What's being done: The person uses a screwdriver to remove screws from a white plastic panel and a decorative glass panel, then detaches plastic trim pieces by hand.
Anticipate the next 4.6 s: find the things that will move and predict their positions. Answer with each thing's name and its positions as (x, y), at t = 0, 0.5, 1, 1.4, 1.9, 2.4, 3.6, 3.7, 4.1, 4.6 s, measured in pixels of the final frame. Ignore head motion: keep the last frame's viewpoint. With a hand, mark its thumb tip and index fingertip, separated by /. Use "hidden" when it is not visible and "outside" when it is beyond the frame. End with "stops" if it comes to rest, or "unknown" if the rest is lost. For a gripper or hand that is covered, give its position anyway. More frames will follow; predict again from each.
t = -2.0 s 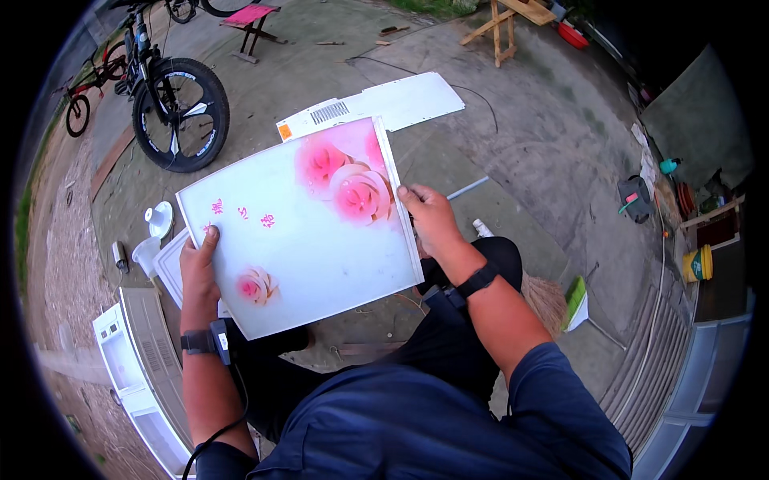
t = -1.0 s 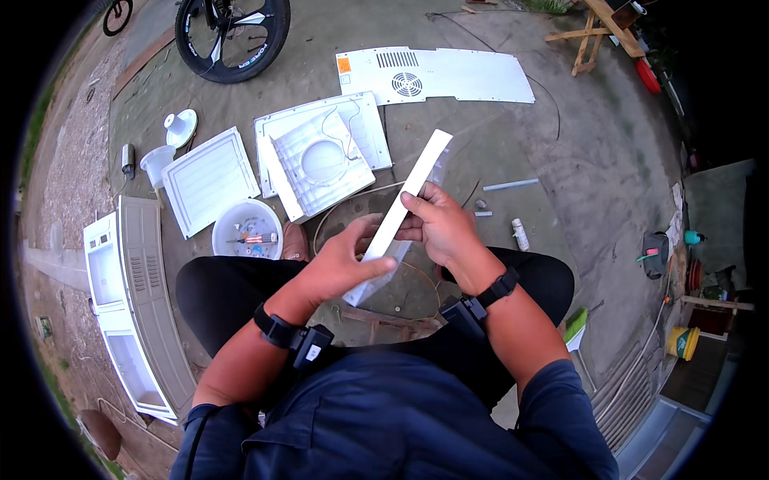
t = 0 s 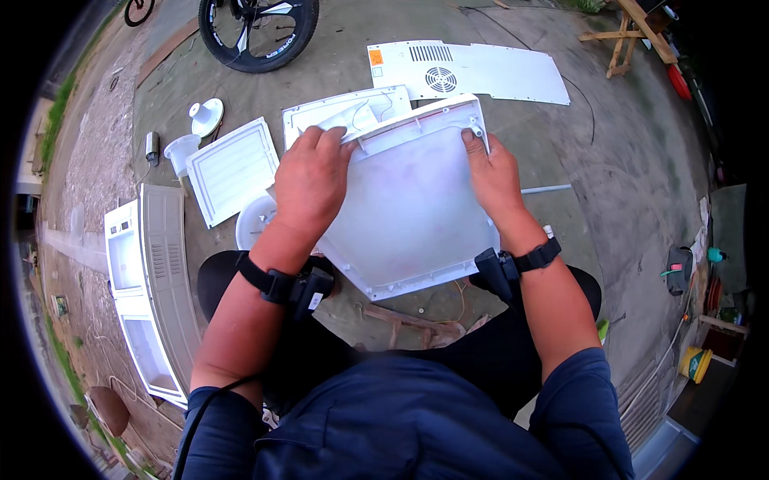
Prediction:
rose-patterned glass panel: (405, 206) (410, 207) (399, 222) (403, 223) (395, 233) (397, 233) (406, 225) (404, 221) (410, 203) (415, 193)
white plastic door frame: (405, 202) (408, 201) (399, 216) (403, 217) (395, 226) (397, 227) (406, 219) (404, 215) (411, 200) (415, 190)
left hand: (352, 148)/(343, 139) (358, 132)/(339, 148) (355, 142)/(341, 156) (370, 168)/(366, 133) (367, 147)/(368, 111) (369, 144)/(362, 122) (378, 159)/(361, 130) (374, 156)/(361, 122) (358, 162)/(355, 116) (327, 108)/(295, 77)
right hand: (463, 133)/(467, 149) (473, 132)/(482, 154) (461, 142)/(470, 160) (461, 134)/(468, 156) (459, 137)/(460, 158) (459, 137)/(463, 157) (451, 148)/(461, 145) (455, 142)/(464, 143) (461, 133)/(466, 134) (484, 124)/(483, 127)

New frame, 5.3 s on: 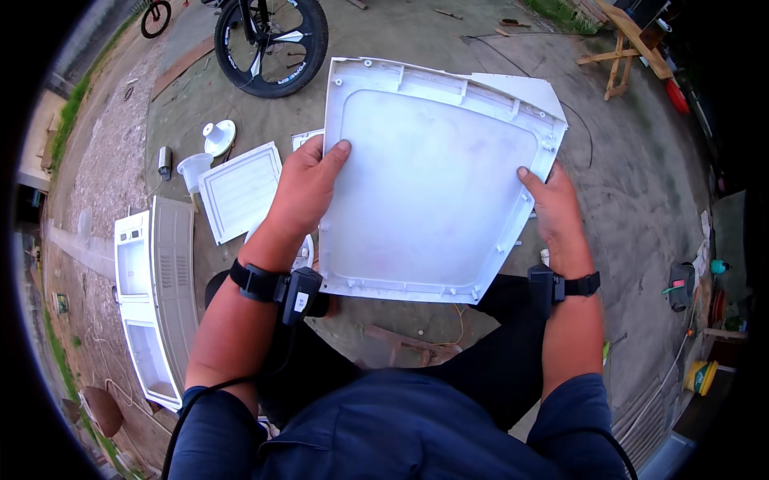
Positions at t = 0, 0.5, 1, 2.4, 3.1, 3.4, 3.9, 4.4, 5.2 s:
rose-patterned glass panel: (427, 190) (426, 183) (421, 200) (438, 215) (429, 213) (423, 211) (430, 222) (438, 221) (446, 218)
white plastic door frame: (427, 186) (426, 180) (422, 195) (439, 207) (432, 202) (427, 201) (427, 215) (437, 216) (447, 215)
left hand: (346, 143)/(355, 145) (345, 143)/(351, 148) (377, 172)/(364, 178) (401, 185)/(387, 186) (402, 202)/(395, 188) (400, 209)/(394, 188) (372, 187)/(366, 171) (336, 149)/(325, 141) (277, 272)/(275, 267)
right hand: (519, 168)/(523, 150) (515, 166)/(519, 149) (488, 155)/(510, 119) (472, 163)/(476, 143) (453, 195)/(461, 173) (441, 204)/(447, 183) (463, 206)/(466, 189) (481, 195)/(477, 179) (506, 192)/(509, 185)

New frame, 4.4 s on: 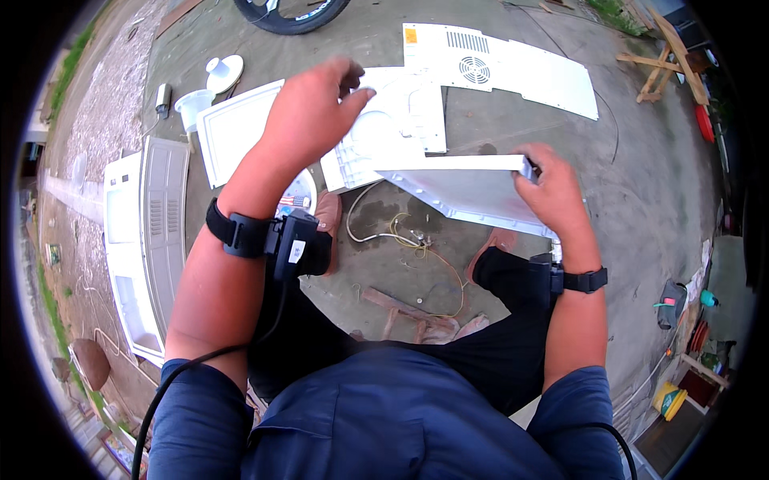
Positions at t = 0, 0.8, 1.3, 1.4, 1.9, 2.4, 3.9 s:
rose-patterned glass panel: (469, 192) (470, 187) (459, 180) (455, 178) (452, 179) (443, 193) (451, 207)
white plastic door frame: (469, 186) (472, 184) (460, 177) (456, 175) (454, 175) (443, 187) (454, 207)
left hand: (367, 92)/(353, 81) (275, 222)/(273, 215) (298, 205)/(292, 199) (300, 204)/(294, 201) (289, 208)/(290, 211) (249, 106)/(254, 107) (429, 213)/(446, 194)
right hand: (520, 173)/(519, 154) (542, 173)/(546, 167) (528, 179)/(530, 171) (526, 179)/(527, 169) (518, 185)/(517, 172) (499, 203)/(490, 183) (499, 230)/(503, 209)

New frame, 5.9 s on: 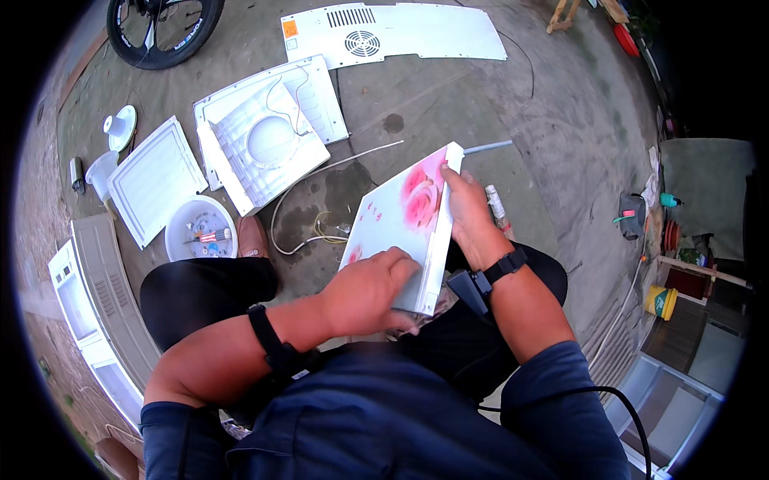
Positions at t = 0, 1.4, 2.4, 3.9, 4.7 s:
rose-patterned glass panel: (396, 228) (408, 228) (398, 238) (347, 242) (321, 186)
white plastic door frame: (406, 228) (419, 228) (409, 235) (415, 218) (329, 181)
short white plastic trim strip: hidden (397, 284) hidden hidden (329, 290)
left hand: (409, 312)/(412, 263) (398, 248)/(391, 241) (420, 246)/(404, 214) (375, 157)/(373, 127) (318, 183)/(319, 183)
right hand: (443, 164)/(435, 166) (429, 162)/(424, 167) (415, 171)/(410, 174) (401, 185)/(388, 161) (340, 218)/(340, 182)

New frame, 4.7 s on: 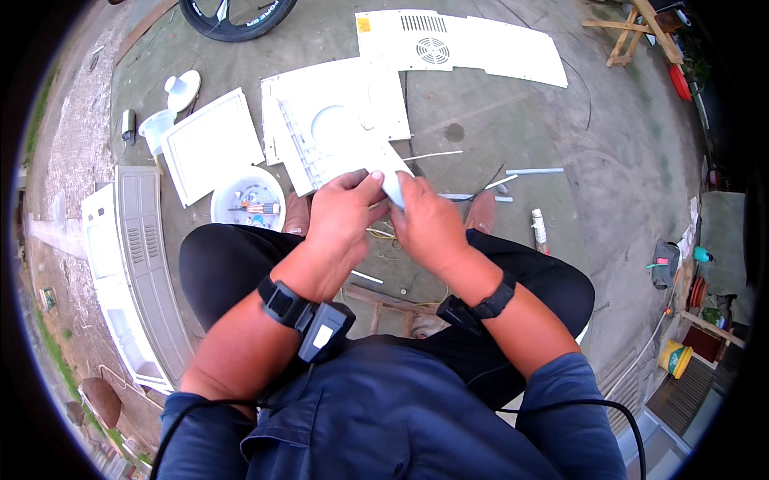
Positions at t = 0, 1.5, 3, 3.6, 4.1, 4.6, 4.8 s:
rose-patterned glass panel: (382, 178) (386, 171) (432, 196) (433, 211) (401, 148) (383, 132) (379, 104)
white plastic door frame: (390, 174) (409, 173) (449, 182) (480, 181) (486, 106) (490, 72) (487, 182)
left hand: (381, 173)/(380, 175) (394, 177)/(397, 170) (403, 169)/(400, 140) (401, 190)/(400, 180) (331, 75)/(337, 75) (244, 40)/(264, 33) (217, 27)/(238, 17)
right hand: (395, 211)/(401, 177) (422, 203)/(423, 183) (438, 178)/(439, 162) (461, 171)/(460, 158) (513, 144)/(502, 133) (527, 129)/(510, 132) (505, 135)/(496, 141)

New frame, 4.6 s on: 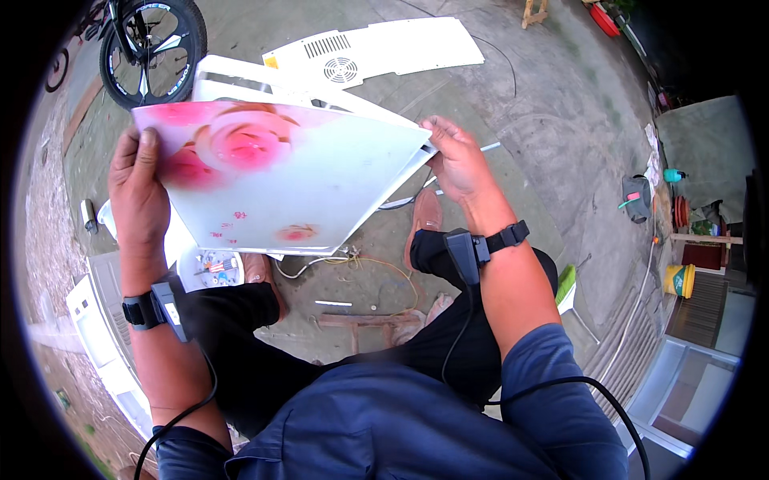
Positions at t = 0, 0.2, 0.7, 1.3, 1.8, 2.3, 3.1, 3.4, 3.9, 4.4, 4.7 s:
rose-patterned glass panel: (282, 174) (272, 149) (219, 138) (233, 123) (264, 136) (283, 124) (268, 97) (278, 73) (287, 49) (328, 51) (291, 78)
white plastic door frame: (306, 102) (365, 196) (398, 101) (351, 94) stops
left hand: (143, 134)/(159, 120) (121, 130)/(135, 114) (99, 137)/(110, 132) (105, 151)/(117, 138) (141, 138)/(158, 127) (197, 125)/(201, 129) (250, 152)/(255, 118) (227, 152)/(237, 113) (231, 154)/(239, 114) (266, 145)/(237, 122) (254, 120)/(272, 124)
right hand: (423, 122)/(410, 130) (408, 133)/(404, 142) (493, 83)/(486, 90) (384, 125)/(378, 104) (424, 153)/(403, 141) (394, 173)/(371, 154) (432, 105)/(435, 81) (488, 82)/(461, 75) (433, 102)/(419, 72) (411, 105)/(411, 83) (361, 138)/(359, 110)

